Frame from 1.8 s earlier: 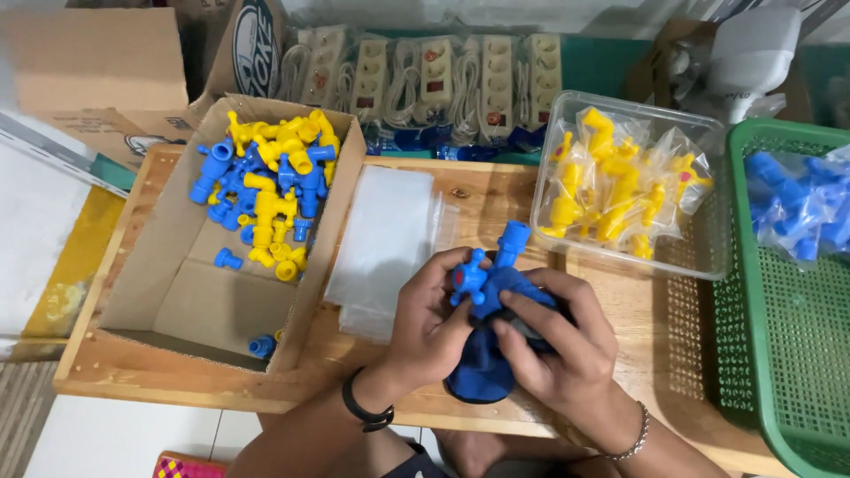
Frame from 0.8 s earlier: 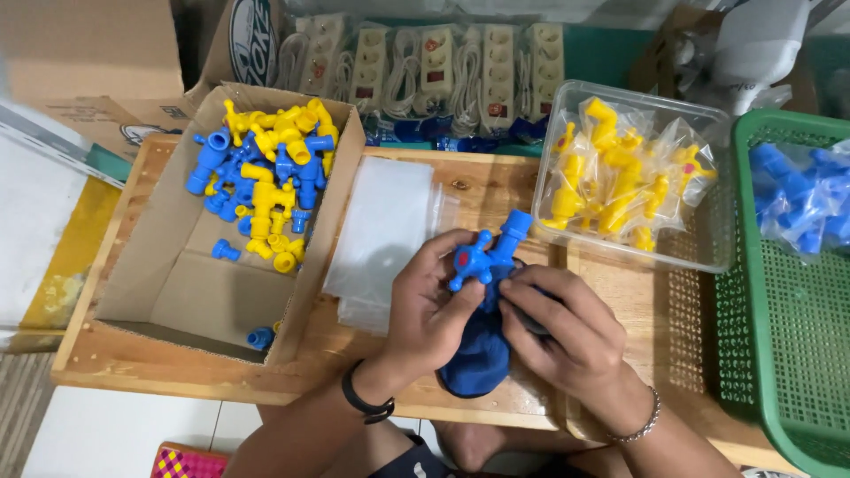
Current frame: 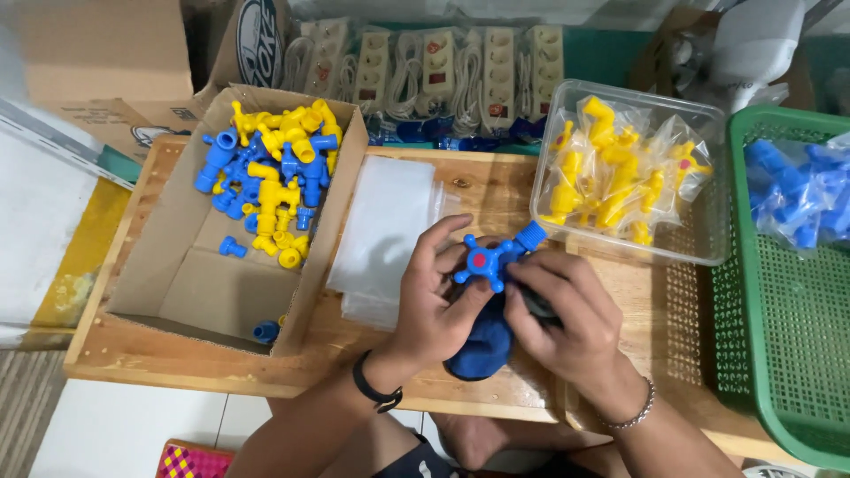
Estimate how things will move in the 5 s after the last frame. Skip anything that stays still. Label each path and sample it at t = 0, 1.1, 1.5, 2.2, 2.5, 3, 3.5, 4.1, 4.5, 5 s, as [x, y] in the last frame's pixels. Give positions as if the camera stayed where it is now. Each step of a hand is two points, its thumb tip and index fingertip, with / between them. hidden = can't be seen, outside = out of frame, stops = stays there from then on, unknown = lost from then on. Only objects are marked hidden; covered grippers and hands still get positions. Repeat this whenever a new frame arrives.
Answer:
blue plastic faucet with red-dot handle: [494, 259] [509, 271] [505, 267] [507, 268] [508, 270] [508, 271] [507, 273] [506, 273] [508, 273] [513, 281]
dark blue cloth: [489, 335] [503, 337] [489, 344] [498, 341] [498, 347] [501, 348] [497, 351] [490, 360] [492, 360] [506, 363]
left hand: [492, 276]/[468, 214] [490, 284]/[511, 267] [484, 275]/[506, 257] [492, 273]/[512, 260] [501, 273]/[517, 259] [504, 280]/[518, 257] [504, 278]/[517, 257] [507, 286]/[515, 260] [510, 289]/[520, 260] [505, 294]/[521, 268]
right hand: [509, 280]/[509, 269] [537, 289]/[541, 266] [515, 305]/[517, 280] [516, 281]/[523, 260] [509, 287]/[512, 273] [518, 288]/[516, 275] [514, 288]/[514, 275] [509, 290]/[509, 277] [508, 297]/[506, 284] [533, 301]/[542, 276]

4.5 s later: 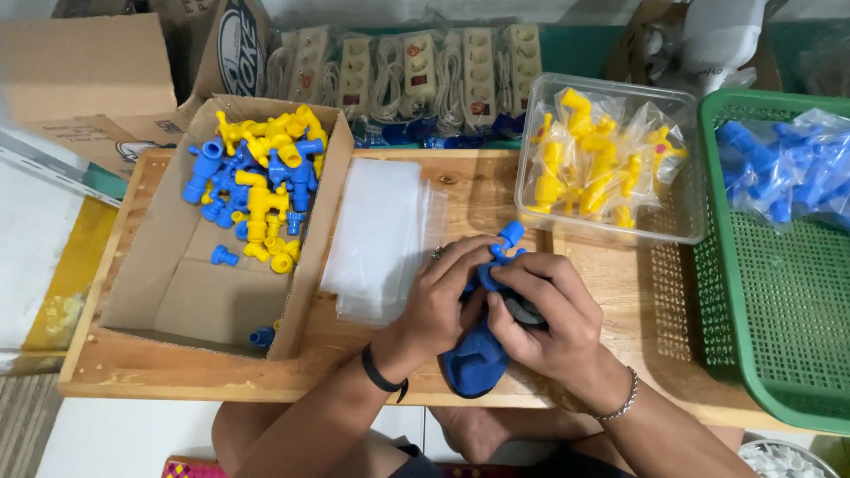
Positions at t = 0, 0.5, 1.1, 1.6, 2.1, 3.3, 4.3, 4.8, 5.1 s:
blue plastic faucet with red-dot handle: [494, 262] [499, 268] [494, 265] [494, 261] [493, 261] [491, 260] [470, 258] [471, 249] [467, 241]
dark blue cloth: [482, 345] [496, 347] [497, 347] [500, 334] [501, 340] [496, 341] [486, 335] [481, 330] [478, 326]
left hand: [497, 276]/[505, 248] [492, 281]/[505, 255] [484, 276]/[496, 252] [487, 276]/[499, 253] [497, 269]/[499, 246] [490, 271]/[497, 247] [465, 270]/[472, 244] [465, 256]/[471, 237] [462, 254]/[471, 228]
right hand: [494, 284]/[492, 271] [518, 285]/[526, 260] [498, 307]/[494, 288] [522, 266]/[516, 256] [512, 266]/[506, 259] [494, 283]/[492, 276] [499, 266]/[504, 247] [490, 287]/[491, 266] [478, 280]/[485, 258]

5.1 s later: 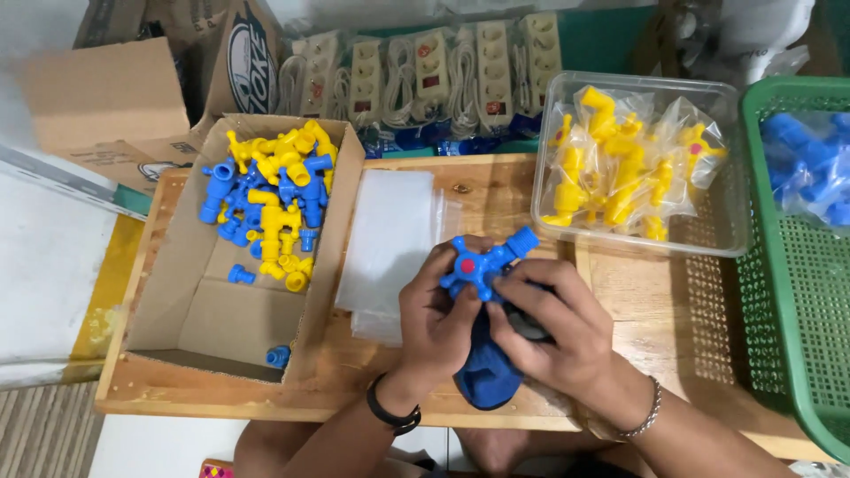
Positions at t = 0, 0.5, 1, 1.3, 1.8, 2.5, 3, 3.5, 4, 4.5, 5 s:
blue plastic faucet with red-dot handle: [481, 264] [483, 261] [475, 260] [481, 261] [483, 264] [478, 268] [491, 277] [484, 270] [487, 245] [486, 249] [479, 248]
dark blue cloth: [493, 356] [498, 331] [487, 339] [489, 335] [494, 332] [502, 329] [498, 345] [499, 338] [497, 355] [494, 341] [495, 336]
left hand: [475, 280]/[485, 249] [485, 274]/[486, 274] [472, 270]/[469, 280] [485, 272]/[482, 273] [491, 277]/[484, 260] [476, 287]/[471, 259] [485, 297]/[485, 266] [477, 288]/[477, 255] [477, 260]/[481, 219] [461, 270]/[476, 245] [469, 269]/[474, 240]
right hand: [493, 306]/[500, 283] [519, 262]/[522, 250] [486, 295]/[492, 285] [497, 286]/[500, 276] [505, 286]/[509, 273] [514, 280]/[516, 270] [512, 301]/[514, 277] [507, 296]/[516, 276] [511, 281]/[508, 251] [492, 302]/[493, 277] [507, 275]/[510, 252]

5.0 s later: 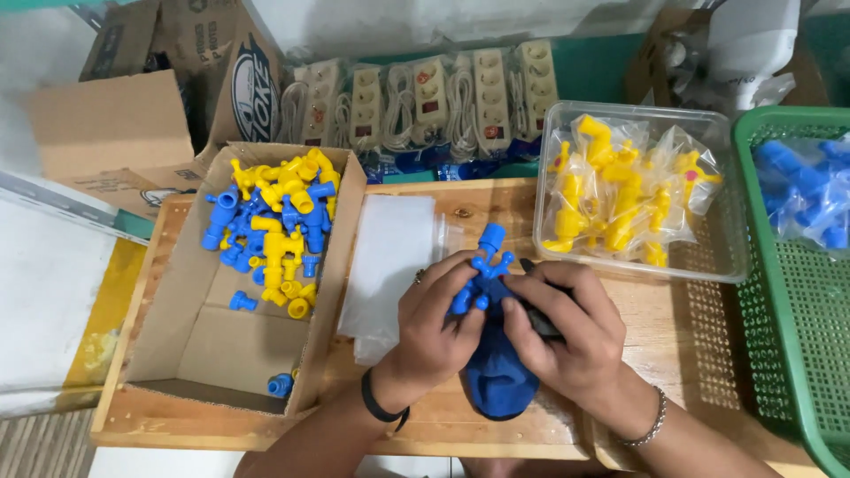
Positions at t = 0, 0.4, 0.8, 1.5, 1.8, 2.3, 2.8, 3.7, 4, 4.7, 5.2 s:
blue plastic faucet with red-dot handle: [482, 274] [489, 275] [486, 277] [495, 286] [505, 294] [481, 284] [487, 271] [482, 277] [483, 273] [491, 268] [483, 264]
left hand: [473, 294]/[478, 266] [480, 293]/[493, 277] [469, 292]/[486, 275] [492, 299]/[501, 276] [504, 305]/[506, 290] [474, 298]/[483, 276] [483, 291]/[481, 259] [481, 302]/[478, 265] [479, 298]/[476, 265] [482, 289]/[491, 263] [474, 276]/[486, 259]
right hand: [511, 301]/[514, 277] [513, 299]/[515, 277] [505, 317]/[503, 293] [529, 293]/[522, 277] [536, 287]/[527, 281] [499, 320]/[519, 297] [504, 312]/[508, 286] [507, 304]/[514, 288] [505, 304]/[506, 288] [505, 283]/[505, 272] [495, 295]/[493, 282]

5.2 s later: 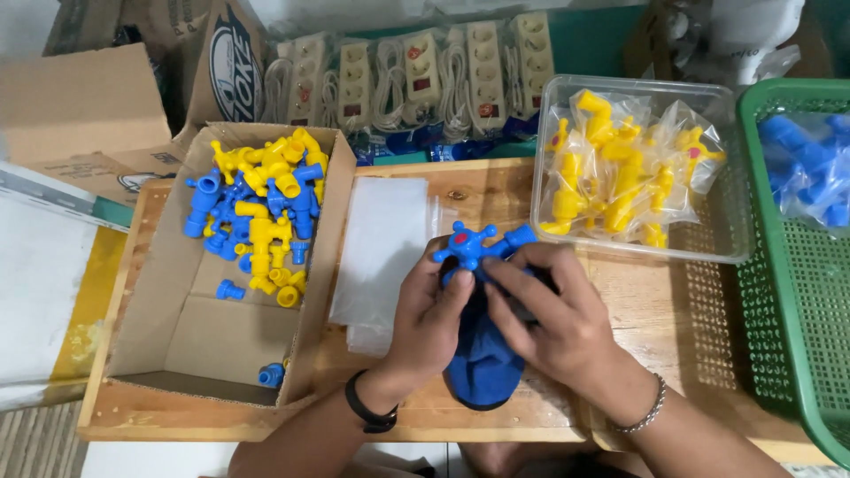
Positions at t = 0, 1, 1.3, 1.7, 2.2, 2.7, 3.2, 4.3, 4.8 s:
blue plastic faucet with red-dot handle: [479, 248] [483, 258] [488, 263] [495, 260] [497, 249] [499, 241] [500, 239] [487, 260] [497, 278]
dark blue cloth: [487, 345] [489, 337] [491, 349] [502, 344] [491, 332] [495, 339] [498, 335] [497, 325] [509, 325]
left hand: [471, 262]/[483, 243] [477, 274]/[483, 259] [480, 290]/[484, 250] [490, 296]/[497, 257] [477, 278]/[495, 264] [494, 295]/[495, 233] [495, 299]/[486, 232] [484, 288]/[472, 249] [493, 292]/[481, 264]
right hand: [493, 280]/[490, 267] [499, 283]/[497, 279] [501, 298]/[502, 275] [524, 278]/[535, 257] [504, 293]/[509, 270] [513, 287]/[515, 265] [517, 281]/[514, 264] [515, 272]/[512, 268] [554, 248]/[557, 240]

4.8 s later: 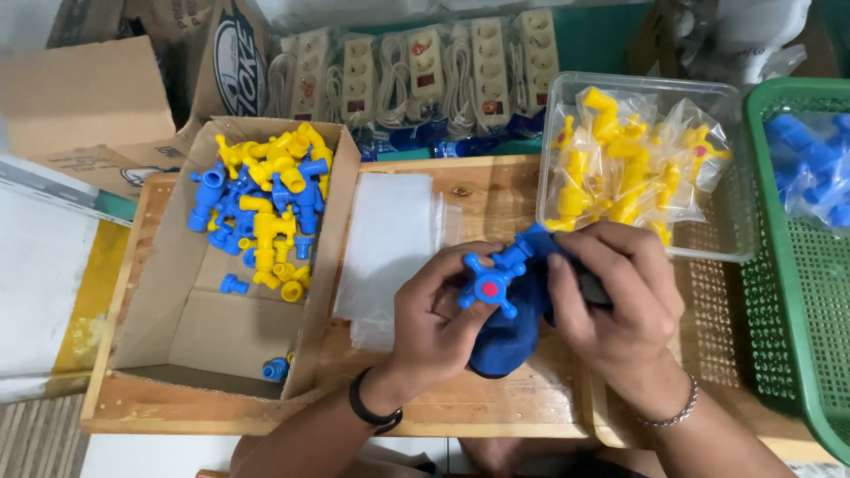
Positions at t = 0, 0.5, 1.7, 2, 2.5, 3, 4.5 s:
blue plastic faucet with red-dot handle: [501, 275] [512, 286] [494, 261] [503, 260] [493, 256] [485, 260] [495, 256]
dark blue cloth: [513, 321] [525, 337] [492, 361] [493, 358] [485, 355] [492, 352] [502, 330]
left hand: [497, 289]/[484, 261] [512, 307]/[508, 290] [466, 271]/[491, 258] [480, 278]/[496, 260] [482, 273]/[494, 246] [481, 275]/[478, 250] [494, 285]/[463, 215]
right hand: [557, 245]/[560, 237] [556, 269]/[558, 249] [520, 276]/[521, 258] [518, 285]/[528, 268] [496, 302]/[495, 297] [512, 281]/[512, 273] [528, 260]/[539, 254]

